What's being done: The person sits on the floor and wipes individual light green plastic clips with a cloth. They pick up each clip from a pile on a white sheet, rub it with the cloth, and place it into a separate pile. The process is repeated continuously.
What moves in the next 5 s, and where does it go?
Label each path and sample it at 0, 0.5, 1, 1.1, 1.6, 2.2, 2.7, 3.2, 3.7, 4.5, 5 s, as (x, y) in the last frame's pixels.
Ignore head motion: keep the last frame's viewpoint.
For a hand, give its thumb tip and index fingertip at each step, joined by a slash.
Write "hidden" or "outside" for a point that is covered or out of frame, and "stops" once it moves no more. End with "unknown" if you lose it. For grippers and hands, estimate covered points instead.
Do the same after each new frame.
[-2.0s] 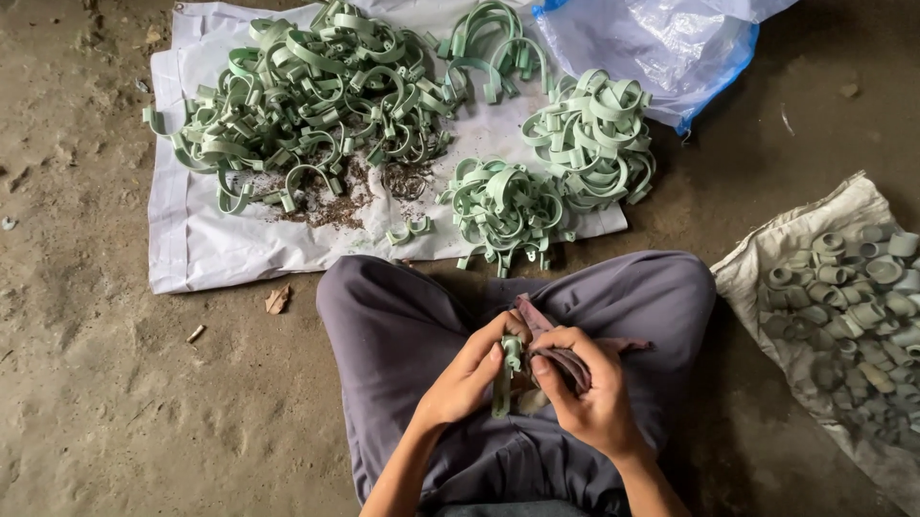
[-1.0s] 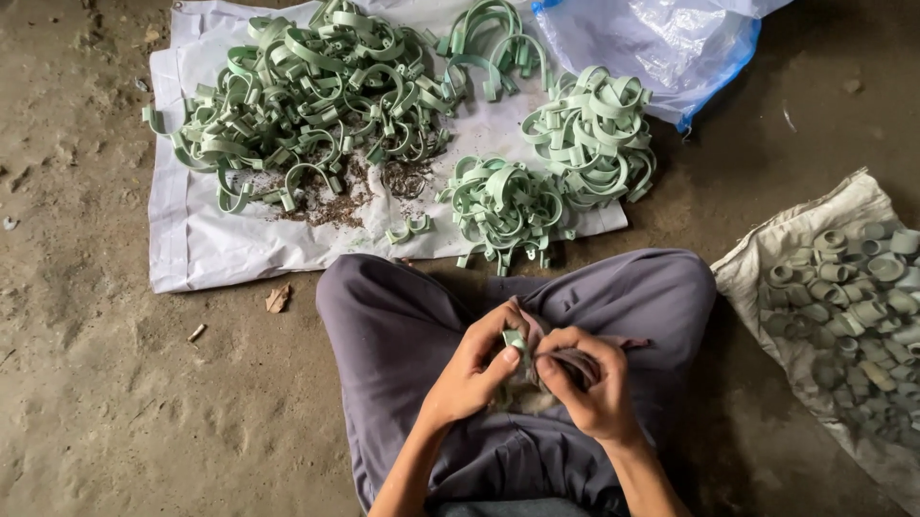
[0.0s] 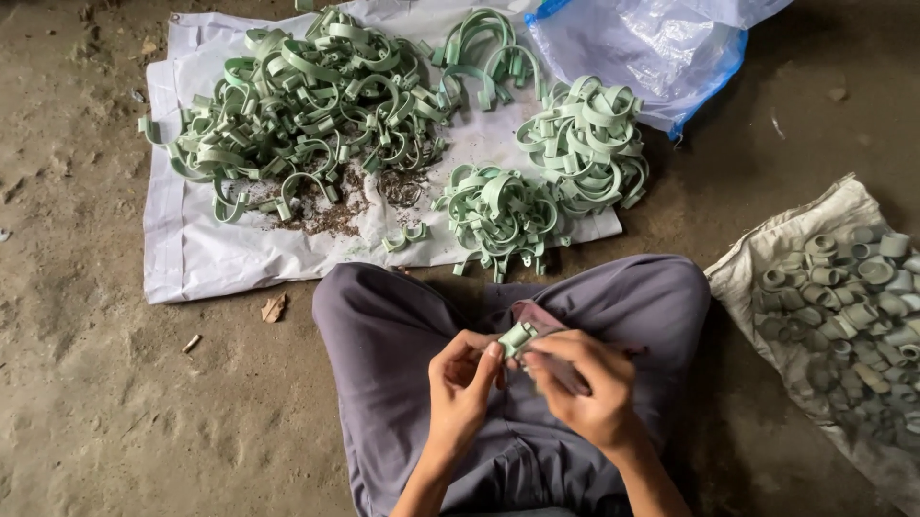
light green plastic clip: (513, 343) (501, 329) (504, 335) (504, 337) (514, 329) (503, 312) (505, 319) (500, 330) (508, 328) (503, 335) (493, 361)
pinkish-brown cloth: (563, 362) (566, 363) (562, 353) (559, 354) (561, 343) (559, 335) (544, 339) (540, 329) (541, 334) (537, 328) (551, 342)
left hand: (500, 346)/(505, 358) (508, 356)/(507, 356) (494, 375)/(500, 372) (498, 375)/(503, 374) (504, 374)/(505, 367) (505, 363)/(497, 377) (501, 365)/(490, 385) (512, 380)/(489, 382) (510, 378)/(519, 368) (486, 369)/(504, 372) (451, 362)/(449, 367)
right hand: (534, 350)/(541, 338) (542, 353)/(547, 345) (536, 349)/(535, 344) (524, 352)/(532, 338) (530, 328)/(530, 321) (524, 320)/(536, 296) (502, 327)/(514, 322) (511, 312)/(517, 312) (512, 325)/(519, 333) (514, 319)/(533, 322) (540, 344)/(541, 350)

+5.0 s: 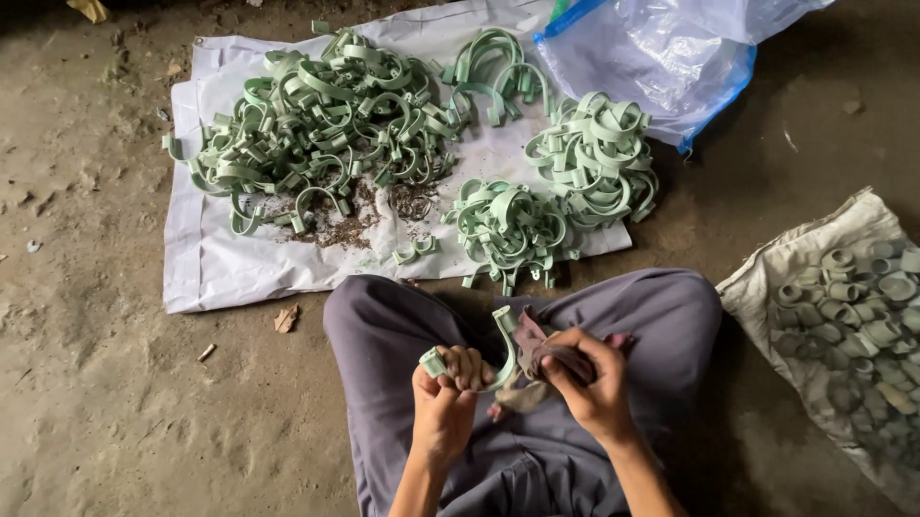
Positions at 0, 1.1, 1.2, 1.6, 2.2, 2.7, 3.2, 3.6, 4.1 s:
light green plastic clip: (497, 373) (529, 400) (528, 401) (518, 344) (504, 329) (513, 357) (522, 373) (523, 354) (522, 335)
pinkish-brown cloth: (555, 355) (589, 358) (588, 357) (556, 375) (563, 366) (580, 355) (589, 354) (573, 355) (552, 364)
left hand: (455, 373)/(453, 379) (488, 396)/(498, 402) (488, 392)/(499, 400) (500, 362)/(511, 355) (525, 350)/(527, 329) (494, 383)/(484, 369) (492, 366)/(492, 344) (506, 377)/(506, 350) (510, 359)/(516, 338)
right hand: (544, 357)/(545, 362) (572, 343)/(595, 373) (579, 338)/(604, 370) (521, 369)/(535, 364) (540, 355)/(548, 359) (561, 345)/(574, 352) (591, 335)/(608, 372) (556, 345)/(565, 345) (531, 348)/(540, 352)

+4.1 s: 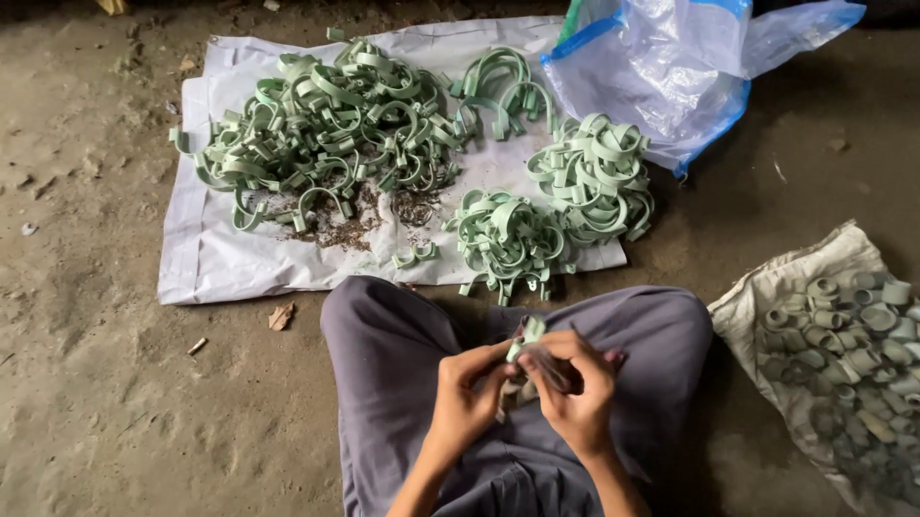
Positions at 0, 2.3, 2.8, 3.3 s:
pinkish-brown cloth: (553, 368) hidden hidden (625, 326)
light green plastic clip: (336, 162) (336, 162) (342, 154) (405, 174)
left hand: (511, 363)/(517, 343) (338, 197)/(331, 191) (331, 166)/(332, 169) (400, 187)/(417, 189)

